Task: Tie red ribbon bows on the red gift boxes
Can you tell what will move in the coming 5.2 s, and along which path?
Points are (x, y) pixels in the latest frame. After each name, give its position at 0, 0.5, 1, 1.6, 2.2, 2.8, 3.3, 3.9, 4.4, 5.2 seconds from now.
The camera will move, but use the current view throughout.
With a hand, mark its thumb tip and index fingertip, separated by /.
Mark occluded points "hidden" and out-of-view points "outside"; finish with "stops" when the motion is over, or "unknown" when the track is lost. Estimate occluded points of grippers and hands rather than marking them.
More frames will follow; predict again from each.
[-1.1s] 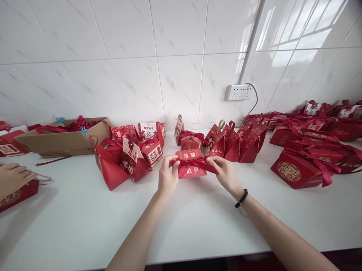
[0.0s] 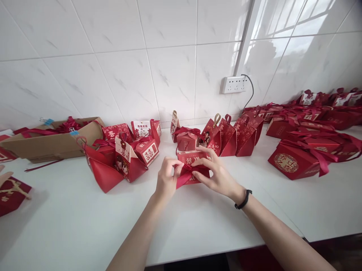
red gift box with gold characters on the lid and a ribbon bow: (192, 169) (192, 164) (185, 161) (182, 161) (186, 165) (183, 165) (182, 164) (189, 168) (215, 143) (194, 163)
left hand: (180, 165)/(181, 166) (192, 170)/(176, 147) (187, 163)/(174, 153) (182, 159)/(170, 153) (187, 164)/(174, 153) (167, 154)/(167, 156) (166, 153)/(165, 158) (175, 157)/(173, 158) (182, 162)/(183, 157) (175, 161)/(173, 169)
right hand: (196, 172)/(193, 167) (196, 165)/(192, 166) (198, 159)/(201, 163) (193, 172)/(199, 184) (200, 155)/(198, 168) (198, 159)/(193, 166) (199, 158)/(198, 166) (194, 188)/(199, 144) (208, 158)/(236, 127) (201, 176)/(205, 141)

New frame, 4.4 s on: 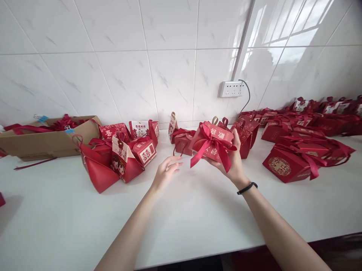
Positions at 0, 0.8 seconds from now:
red gift box with gold characters on the lid and a ribbon bow: (213, 145) (192, 164)
left hand: (180, 163)/(181, 158) (174, 161)/(171, 170)
right hand: (205, 159)/(233, 129) (198, 177)/(203, 143)

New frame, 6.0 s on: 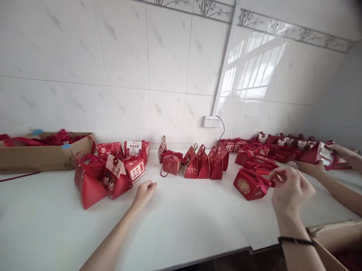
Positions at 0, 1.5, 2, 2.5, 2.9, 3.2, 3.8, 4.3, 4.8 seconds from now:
red gift box with round gold emblem and ribbon bow: hidden hidden (164, 195) (164, 183) (165, 181) (160, 181) (157, 178) stops
left hand: (157, 183)/(152, 191) (153, 178)/(151, 188) (146, 177)/(154, 184) (144, 179)/(140, 180) (157, 181)/(166, 177) (161, 182)/(155, 168) unknown

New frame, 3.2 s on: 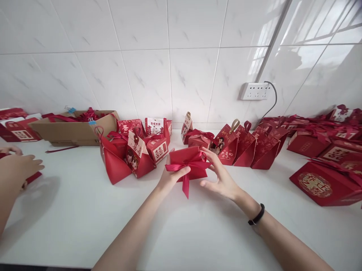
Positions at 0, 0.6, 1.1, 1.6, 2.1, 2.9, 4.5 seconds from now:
right hand: (198, 181)/(200, 153) (196, 171)/(203, 181) (194, 178)/(204, 186) (198, 184)/(209, 190) (204, 160)/(203, 169) (203, 162)/(205, 172) (173, 188)/(179, 198)

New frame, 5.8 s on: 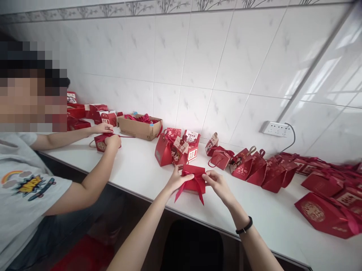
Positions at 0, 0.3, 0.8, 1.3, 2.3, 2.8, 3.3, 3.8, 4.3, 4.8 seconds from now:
red gift box with round gold emblem and ribbon bow: (193, 181) (193, 188) (193, 188) (193, 187) (194, 187) (194, 186) (195, 186) (195, 186) (196, 187) (195, 189)
red gift box with gold rope handles and ribbon bow: (103, 142) (103, 142) (103, 142) (103, 142) (103, 142) (103, 142) (103, 142) (103, 142) (103, 142) (153, 169)
left hand: (194, 174)/(186, 167) (190, 173)/(185, 169) (185, 173)/(183, 177) (184, 173)/(183, 176) (194, 176)/(192, 167) (197, 177)/(193, 169) (180, 168)/(178, 167) (183, 171)/(184, 178) (178, 172)/(179, 176) (161, 165)/(143, 153)
right hand: (202, 172)/(203, 179) (204, 177)/(204, 183) (203, 178)/(203, 180) (206, 180)/(206, 184) (205, 184)/(202, 181) (205, 200)/(198, 194) (217, 174)/(214, 184) (209, 174)/(208, 186) (215, 176)/(212, 188) (197, 203)/(207, 173)

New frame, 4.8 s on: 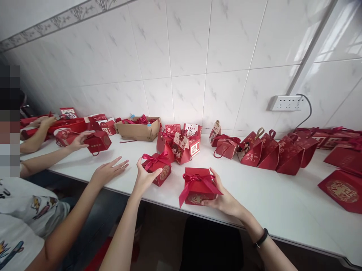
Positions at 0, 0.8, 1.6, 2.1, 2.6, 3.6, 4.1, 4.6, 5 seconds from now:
red gift box with round gold emblem and ribbon bow: (199, 187) (232, 172) stops
red gift box with gold rope handles and ribbon bow: (158, 169) (216, 197) (220, 202) (221, 203) (222, 206) (226, 211) (233, 209) (234, 209) (225, 201)
right hand: (203, 202)/(211, 168) (234, 196)/(230, 199) (240, 195)/(239, 203) unknown

